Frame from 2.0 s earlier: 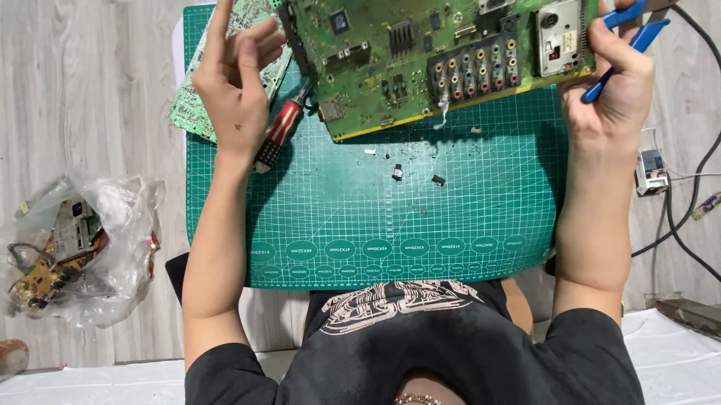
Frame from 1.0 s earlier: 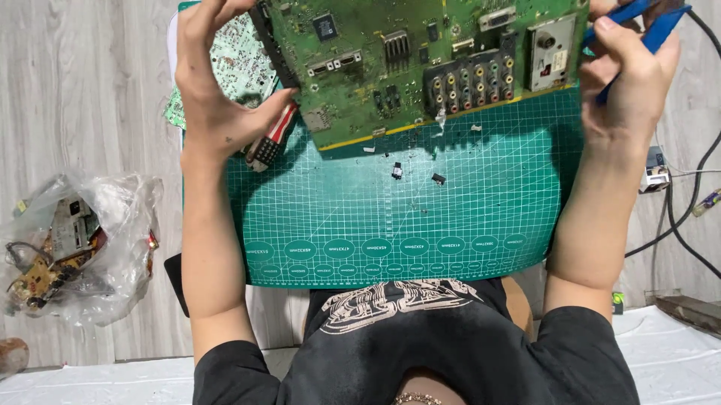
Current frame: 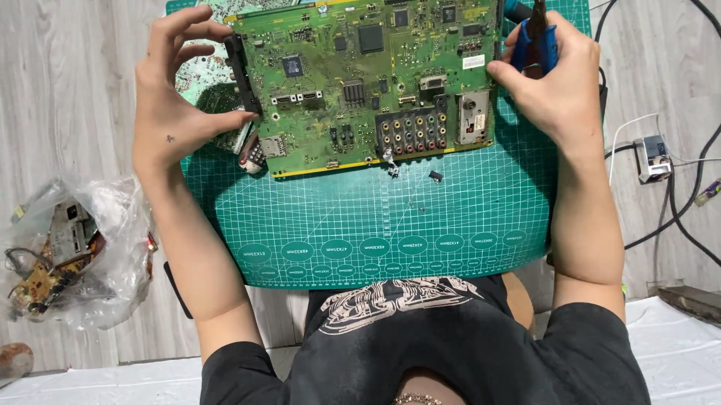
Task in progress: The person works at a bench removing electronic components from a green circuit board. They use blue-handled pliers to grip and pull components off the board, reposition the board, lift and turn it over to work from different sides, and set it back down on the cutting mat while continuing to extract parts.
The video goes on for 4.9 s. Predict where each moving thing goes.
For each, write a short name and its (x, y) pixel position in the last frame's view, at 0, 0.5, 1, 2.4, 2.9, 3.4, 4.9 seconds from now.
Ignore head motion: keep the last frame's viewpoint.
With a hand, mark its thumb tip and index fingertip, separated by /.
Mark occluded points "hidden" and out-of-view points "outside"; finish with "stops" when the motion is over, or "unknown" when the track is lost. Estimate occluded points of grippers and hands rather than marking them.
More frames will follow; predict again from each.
green circuit board with RCA jacks: (366, 83) (369, 88) (374, 93) (380, 89) stops
blue-handled pliers: (535, 43) (532, 43) (523, 95) (516, 86) (522, 77) (548, 52) (525, 78)
left hand: (258, 119)/(208, 14) (261, 127)/(224, 24) (264, 140)/(237, 20) (264, 144)/(269, 38) (256, 137)/(260, 34) (260, 137)/(260, 29) (278, 145)/(265, 28)
right hand: (495, 66)/(511, 45) (499, 58)/(515, 48) (515, 98)/(535, 73) (508, 93)/(536, 59) (516, 81)/(519, 63) (534, 61)/(525, 55) (514, 93)/(497, 56)

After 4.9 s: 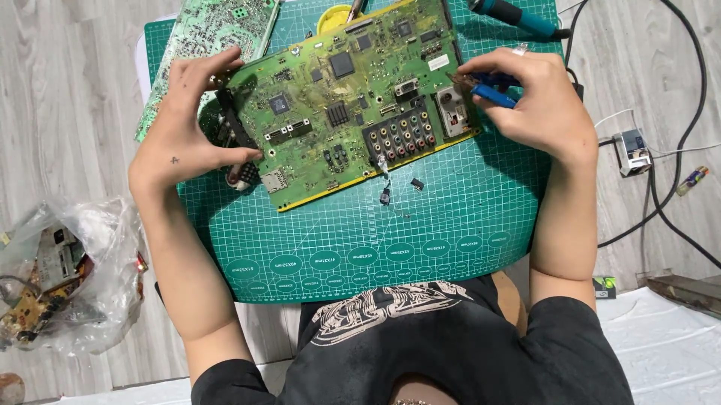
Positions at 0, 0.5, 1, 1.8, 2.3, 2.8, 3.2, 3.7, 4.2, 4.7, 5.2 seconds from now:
green circuit board with RCA jacks: (348, 101) (344, 109) (340, 113) (351, 124) (351, 124) (351, 124) (351, 124) (349, 126) (355, 128) (343, 128) (342, 128)
blue-handled pliers: (489, 88) (530, 37) (525, 30) (517, 49) (603, 140) (589, 99) (574, 110) (550, 128) stops
left hand: (258, 162)/(237, 51) (242, 158)/(234, 50) (238, 158)/(224, 47) (316, 185)/(291, 72) (140, 208)/(146, 179) (130, 209)/(99, 191) (325, 218)/(286, 135) (318, 216)/(327, 74) (363, 199)/(368, 129) (364, 189)/(360, 125) (366, 186)/(359, 119)
right hand: (484, 101)/(464, 67) (525, 49)/(522, 9) (519, 43)/outside (501, 58)/(516, 23) (557, 168)/(587, 131) (545, 120)/(580, 86) (476, 167)/(478, 98) (446, 160)/(434, 113) (444, 176)/(437, 122) (438, 179)/(439, 132) (446, 159)/(444, 138)

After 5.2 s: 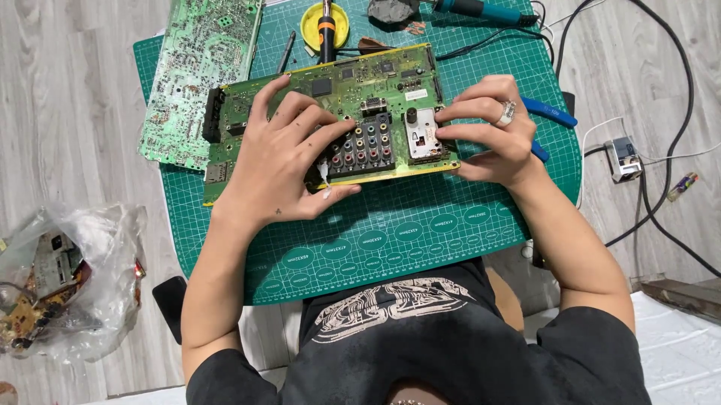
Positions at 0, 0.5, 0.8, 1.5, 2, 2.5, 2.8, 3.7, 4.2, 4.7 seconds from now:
green circuit board with RCA jacks: (331, 124) (327, 125) (323, 112) (278, 68) (191, 123) (122, 117) (134, 118) (152, 93) (158, 83) (59, 97)
left hand: (360, 183)/(351, 117) (354, 187)/(346, 131) (345, 186)/(353, 129) (310, 115)/(344, 110) (290, 112)/(246, 138) (248, 115)/(213, 143) (240, 143)/(223, 166) (230, 132)/(238, 151) (236, 119)/(261, 129) (236, 119)/(186, 88)
right hand: (439, 156)/(437, 134) (429, 150)/(436, 127) (418, 176)/(427, 120) (433, 157)/(432, 111) (340, 228)/(331, 204) (283, 244)/(251, 238) (276, 247)/(233, 247) (286, 235)/(250, 228) (293, 239)/(263, 233) (512, 113)/(519, 113)

